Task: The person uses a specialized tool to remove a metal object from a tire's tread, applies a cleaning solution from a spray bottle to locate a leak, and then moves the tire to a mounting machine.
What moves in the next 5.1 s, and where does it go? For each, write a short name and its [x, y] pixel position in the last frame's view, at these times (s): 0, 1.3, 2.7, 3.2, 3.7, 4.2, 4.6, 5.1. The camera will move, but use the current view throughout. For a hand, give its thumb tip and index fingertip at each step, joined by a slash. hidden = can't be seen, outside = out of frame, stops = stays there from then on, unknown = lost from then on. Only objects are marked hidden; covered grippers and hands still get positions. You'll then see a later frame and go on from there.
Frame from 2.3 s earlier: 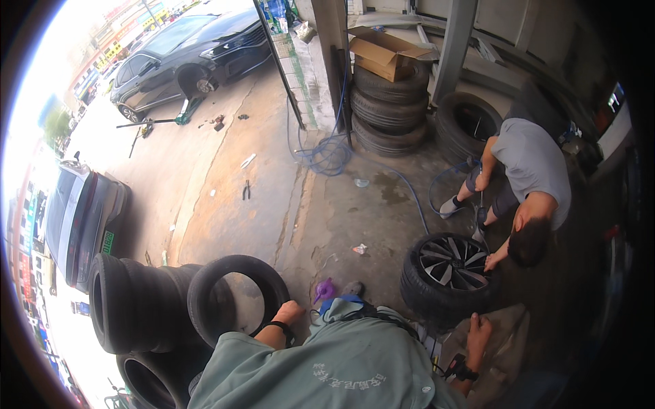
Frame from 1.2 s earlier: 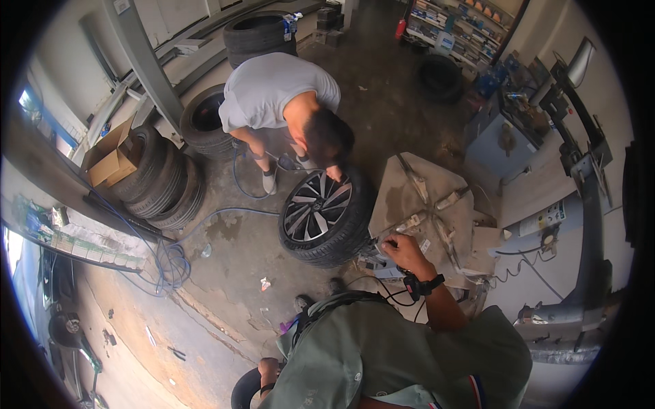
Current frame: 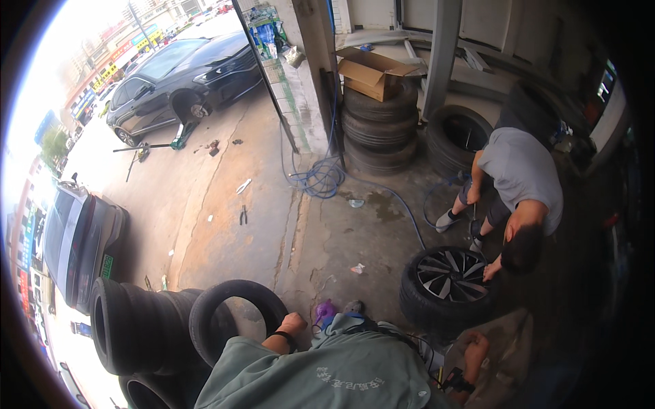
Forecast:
left hand: [302, 321]/[299, 322] [297, 319]/[294, 317] [277, 314]/[274, 312] [300, 302]/[297, 298] [366, 335]/[375, 326] [364, 340]/[373, 332] [401, 311]/[406, 304] [292, 288]/[289, 290]
right hand: [471, 343]/[468, 334] [471, 350]/[469, 339] [462, 383]/[463, 371] [463, 381]/[463, 369] [461, 379]/[463, 366] [458, 381]/[460, 369] [460, 378]/[462, 365] [450, 397]/[454, 387]

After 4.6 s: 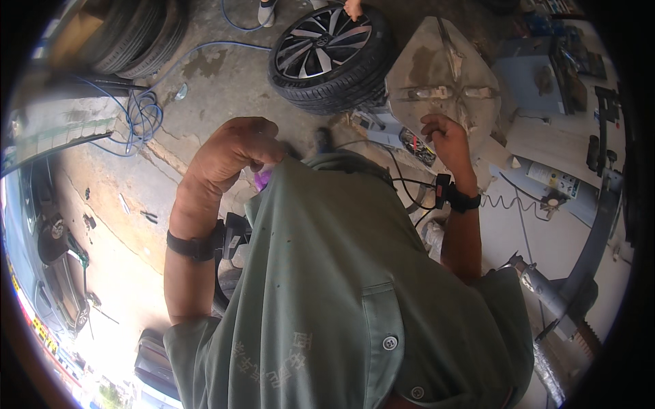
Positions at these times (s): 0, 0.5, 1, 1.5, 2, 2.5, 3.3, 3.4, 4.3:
left hand: [276, 159]/[274, 143] [220, 215]/[221, 219] [239, 227]/[242, 233] [232, 221]/[235, 227] [228, 215]/[230, 221] [239, 224]/[241, 230] stops
right hand: [439, 136]/[425, 120] [448, 155]/[442, 142] [449, 167]/[447, 155] [441, 171]/[440, 170] [441, 171]/[440, 166] [441, 170]/[440, 158] [439, 170]/[436, 157] stops

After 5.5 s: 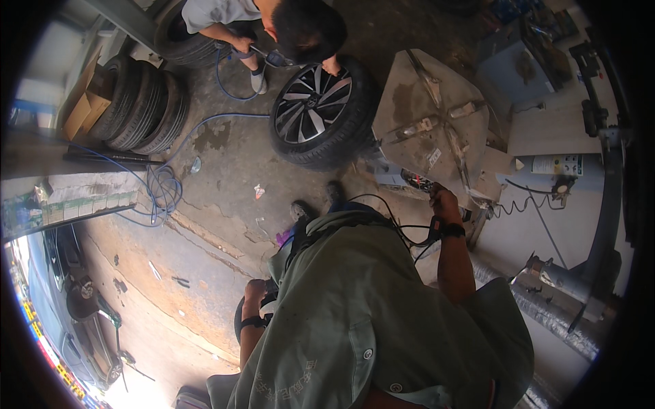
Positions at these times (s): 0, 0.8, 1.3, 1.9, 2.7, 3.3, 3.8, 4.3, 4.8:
left hand: [264, 281]/[265, 289] [263, 279]/[267, 285] [262, 281]/[263, 287] [249, 275]/[251, 280] [191, 186]/[190, 188] [322, 123]/[327, 117] [344, 108]/[355, 101] [334, 113]/[346, 103] [334, 116]/[345, 106]
right hand: [437, 196]/[431, 184] [436, 193]/[431, 180] [432, 196]/[429, 187] [422, 208]/[421, 198] [366, 185]/[363, 185] [350, 199]/[347, 197] [382, 187]/[380, 188] [410, 185]/[414, 187] [425, 188]/[426, 187]

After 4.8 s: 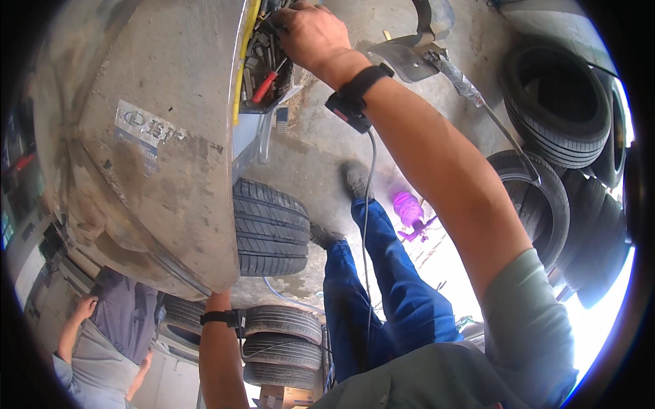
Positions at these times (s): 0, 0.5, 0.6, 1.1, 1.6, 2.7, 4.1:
small valve cap: hidden hidden hidden hidden [351, 112] [190, 293] hidden
left hand: [215, 244]/[193, 236] [223, 250]/[201, 240] [225, 249]/[203, 239] [232, 235]/[210, 223] [196, 244]/[199, 219] [196, 294]/[188, 288] [167, 218]/[165, 217]
right hand: [286, 29]/[283, 24] [288, 29]/[283, 19] [287, 28]/[282, 17] [291, 29]/[286, 23] [337, 118]/[340, 113] [188, 298]/[185, 287] [171, 215]/[145, 194]

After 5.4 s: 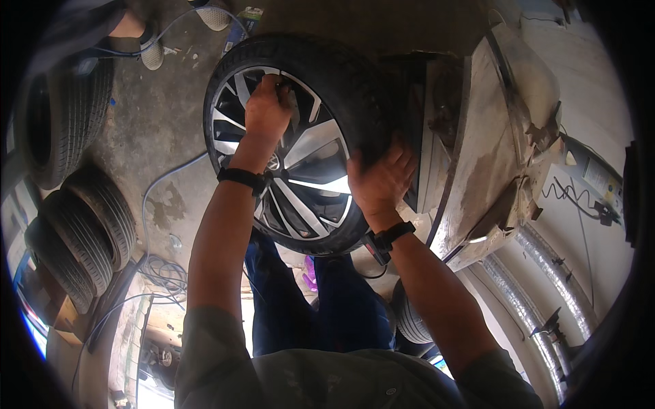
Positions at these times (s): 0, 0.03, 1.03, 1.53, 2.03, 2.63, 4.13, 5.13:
left hand: [286, 88]/[280, 80] [287, 88]/[280, 80] [279, 86]/[267, 78] [285, 90]/[274, 82] [281, 90]/[272, 87] [283, 88]/[273, 86] [279, 87]/[273, 90] [315, 134]/[294, 132]

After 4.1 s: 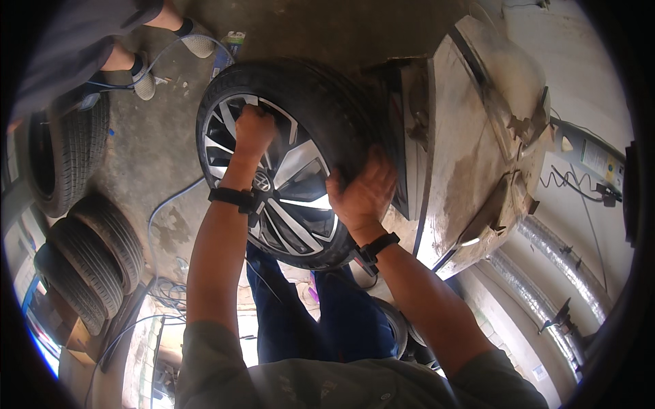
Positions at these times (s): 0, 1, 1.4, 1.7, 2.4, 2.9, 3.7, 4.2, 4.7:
black tire on alloy wheel: [294, 164] [294, 164] [298, 166] [294, 165] [259, 85] outside outside outside outside
left hand: [267, 110]/[263, 114] [303, 153]/[284, 153] [360, 257]/[330, 228] [344, 269]/[312, 228] [229, 97]/[200, 44] outside outside outside outside
right hand: [339, 171]/[378, 144] [356, 167]/[381, 145] [380, 231]/[373, 228] [374, 219]/[361, 209] [310, 121]/[326, 135] outside/[361, 5] outside outside outside

